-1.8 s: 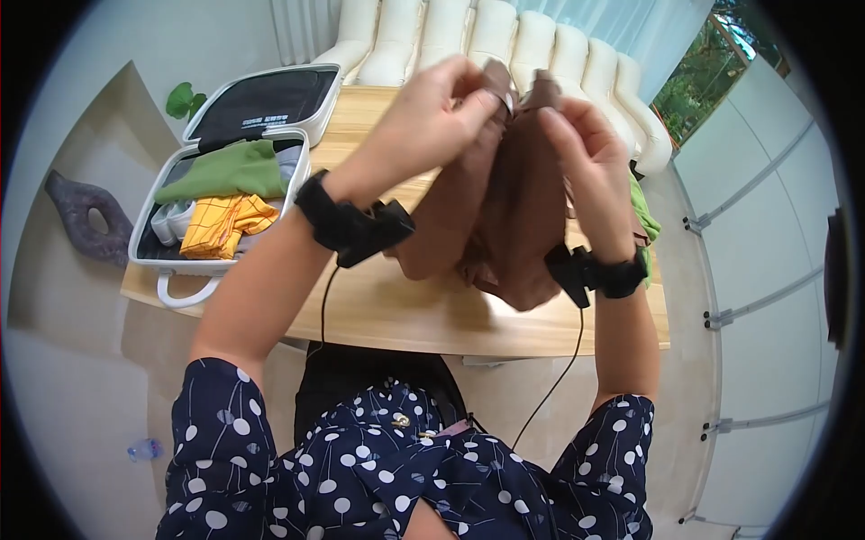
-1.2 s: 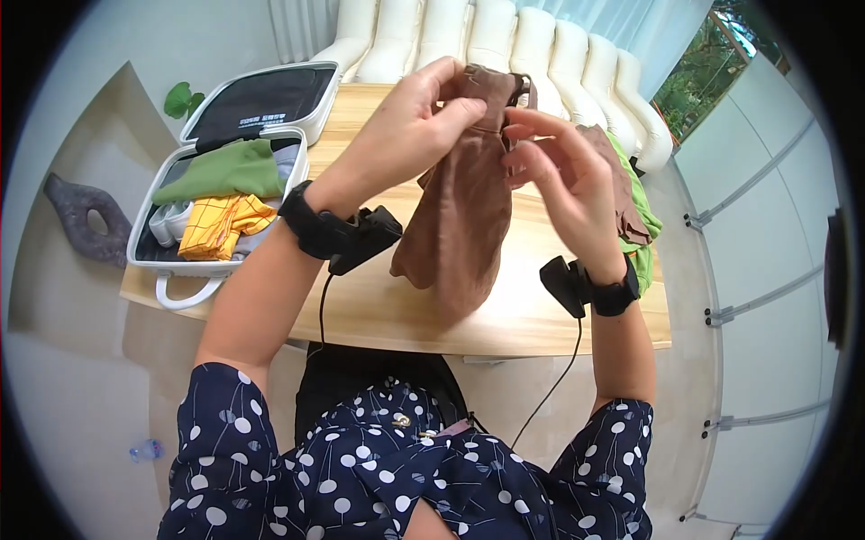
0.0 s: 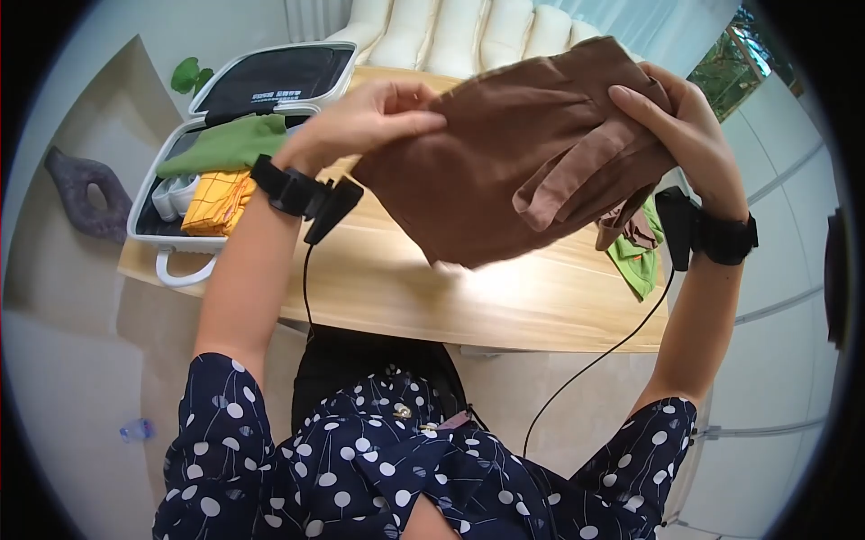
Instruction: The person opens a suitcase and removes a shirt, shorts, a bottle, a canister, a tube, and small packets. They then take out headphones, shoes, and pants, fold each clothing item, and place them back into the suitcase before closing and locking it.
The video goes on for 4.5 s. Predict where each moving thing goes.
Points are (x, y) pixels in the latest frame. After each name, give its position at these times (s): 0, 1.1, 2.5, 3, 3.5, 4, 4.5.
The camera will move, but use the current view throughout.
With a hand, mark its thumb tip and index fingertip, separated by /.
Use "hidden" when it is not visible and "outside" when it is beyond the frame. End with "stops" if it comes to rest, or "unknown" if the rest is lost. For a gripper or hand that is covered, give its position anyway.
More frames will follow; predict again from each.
brown buttoned top with straps: (507, 155) (438, 226) (439, 239) (431, 246) (304, 129) (252, 155) (257, 153)
left hand: (440, 125)/(443, 122) (417, 155)/(440, 176) (442, 194)/(430, 172) (423, 196)/(411, 187) (272, 82)/(276, 91) (216, 145)/(208, 129) (269, 196)/(265, 151)
right hand: (614, 89)/(615, 97) (468, 160)/(470, 162) (478, 211)/(471, 212) (475, 249)/(474, 262) (360, 117)/(358, 122) (277, 137)/(283, 139) (269, 214)/(269, 177)

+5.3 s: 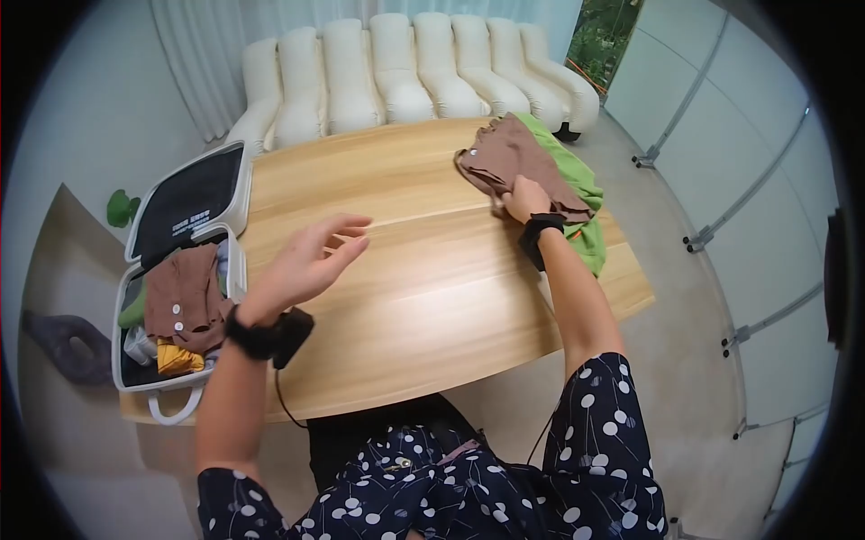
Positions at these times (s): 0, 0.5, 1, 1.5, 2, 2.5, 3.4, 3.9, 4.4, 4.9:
brown shorts with white buttons: (516, 165) (464, 195) (359, 237) (384, 243) (347, 237) (398, 221) (396, 242) (380, 246) (369, 209) (334, 245)
left hand: (358, 242)/(362, 225) (371, 222)/(384, 221) (355, 224)/(379, 227) (326, 212)/(365, 210) (349, 214)/(381, 220) (304, 207)/(340, 201) (282, 228)/(275, 224) (354, 259)/(329, 264) (302, 174)/(293, 180) (245, 142)/(243, 128)
right hand: (507, 194)/(515, 192) (438, 230)/(447, 212) (388, 253)/(387, 251) (491, 236)/(486, 215) (366, 255)/(380, 233) (501, 176)/(488, 175) (493, 180)/(495, 168) (427, 222)/(410, 207) (477, 121)/(469, 129) (505, 100)/(486, 100)

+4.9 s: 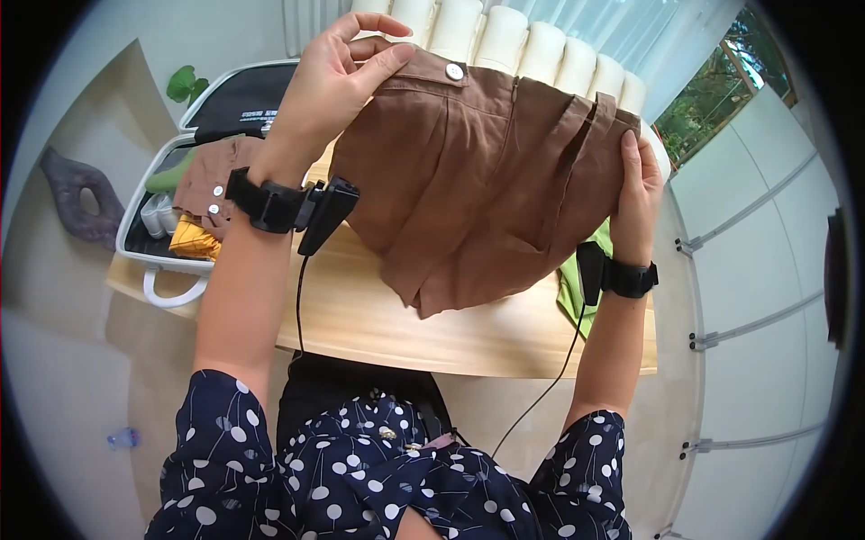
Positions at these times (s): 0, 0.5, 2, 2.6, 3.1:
brown shorts with white buttons: (480, 182) (463, 203) (487, 189) (470, 167) (465, 244)
left hand: (404, 51)/(402, 39) (418, 89)/(418, 80) (442, 141)/(448, 139) (410, 68)/(427, 68) (439, 267)/(448, 230)
right hand: (629, 139)/(612, 131) (572, 135)/(561, 143) (573, 107)/(576, 87) (611, 88)/(599, 80) (535, 215)/(536, 215)

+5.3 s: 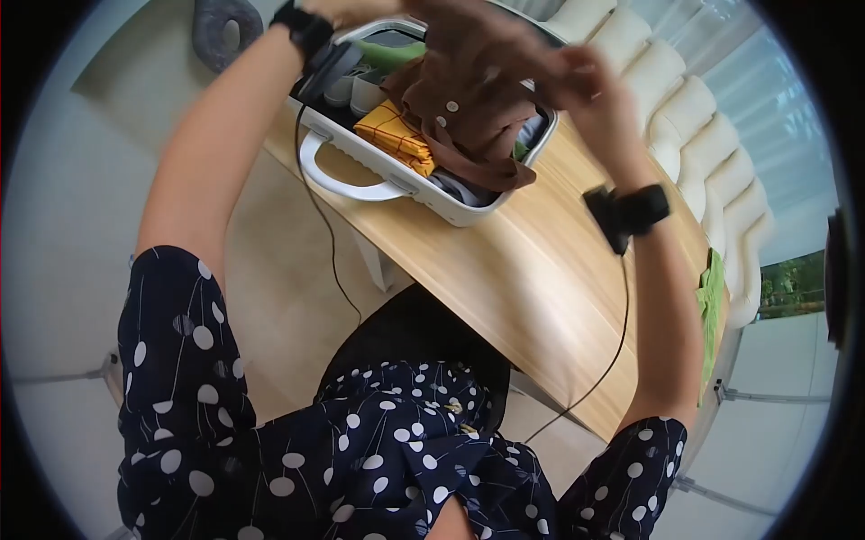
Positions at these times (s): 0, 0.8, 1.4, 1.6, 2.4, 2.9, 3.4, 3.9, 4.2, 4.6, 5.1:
brown shorts with white buttons: (487, 47) (433, 111) (452, 126) (456, 128) (471, 130) (527, 136) stops
green elastic-waist shorts: (711, 317) (711, 317) (711, 317) (711, 317) (711, 317) (706, 359) (707, 324) (676, 286) (692, 287) (744, 260) (731, 330)
left hand: (438, 9)/(452, 6) (380, 82)/(395, 88) (416, 172)/(458, 119) (415, 172)/(457, 120) (418, 163)/(462, 113) (669, 288)/(682, 267) (625, 270)/(644, 250) (614, 261)/(619, 239) (646, 223)/(645, 210) (773, 184)/(769, 175) (728, 252)/(706, 234)
right hand: (559, 83)/(559, 58) (478, 181)/(469, 154) unknown

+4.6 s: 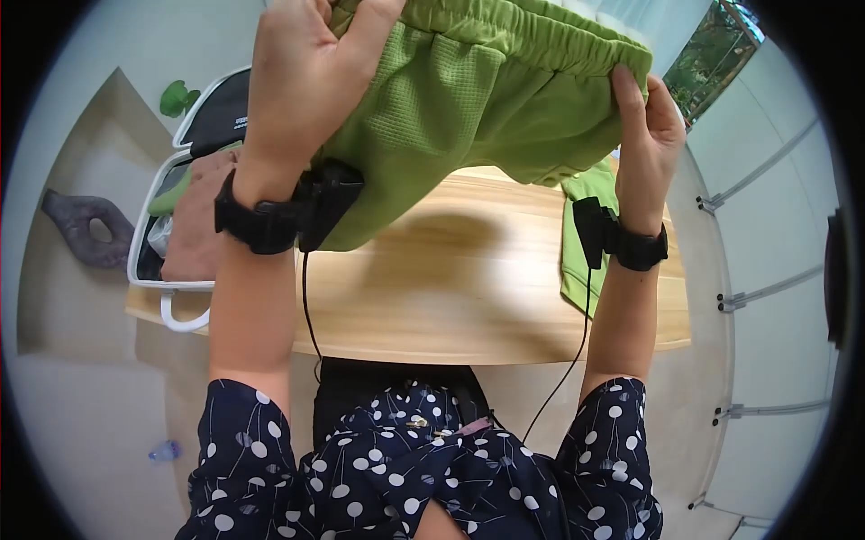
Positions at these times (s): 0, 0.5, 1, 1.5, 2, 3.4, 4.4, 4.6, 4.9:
green elastic-waist shorts: (459, 101) (482, 201) (435, 193) (402, 265) (272, 177) (188, 233) (199, 215) stops
green buttoned hooded top: (585, 250) (585, 250) (585, 250) (585, 250) (585, 250) (585, 250) (609, 202) (599, 212) (565, 219)
left hand: outside (470, 107)/(442, 115) (445, 123)/(443, 88) (396, 209)/(389, 153) (193, 78)/(225, 57) (180, 248)/(167, 206) (443, 218)/(458, 177) (503, 191)/(505, 183) (484, 168)/(496, 169)
right hand: (619, 73)/(609, 69) (505, 124)/(526, 128) (505, 154)/(554, 82) (465, 213)/(455, 180) (437, 200)/(427, 182) unknown

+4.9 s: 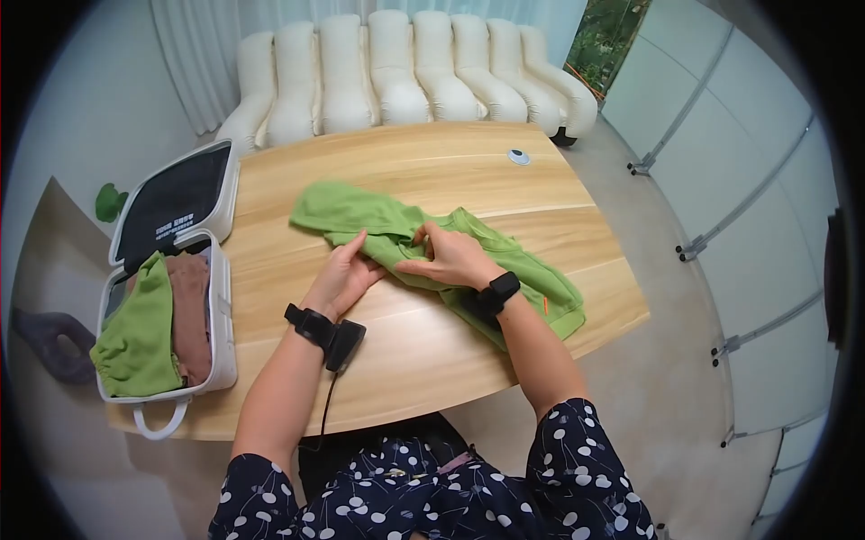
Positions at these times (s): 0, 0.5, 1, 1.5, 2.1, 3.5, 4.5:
green buttoned hooded top: (453, 256) (431, 259) (434, 251) (431, 253) (427, 228) (359, 307) (364, 268)
left hand: (367, 230)/(384, 224) (371, 240)/(378, 228) (393, 253)/(392, 229) (369, 236)/(369, 217) (341, 193)/(345, 181) (278, 382)/(286, 370) (293, 242)/(279, 258)
right hand: (403, 269)/(421, 241) (399, 269)/(413, 247) (454, 211)/(447, 206) (448, 226)/(450, 198) (492, 135)/(486, 135) (519, 327)/(522, 314) (456, 227)/(482, 248)

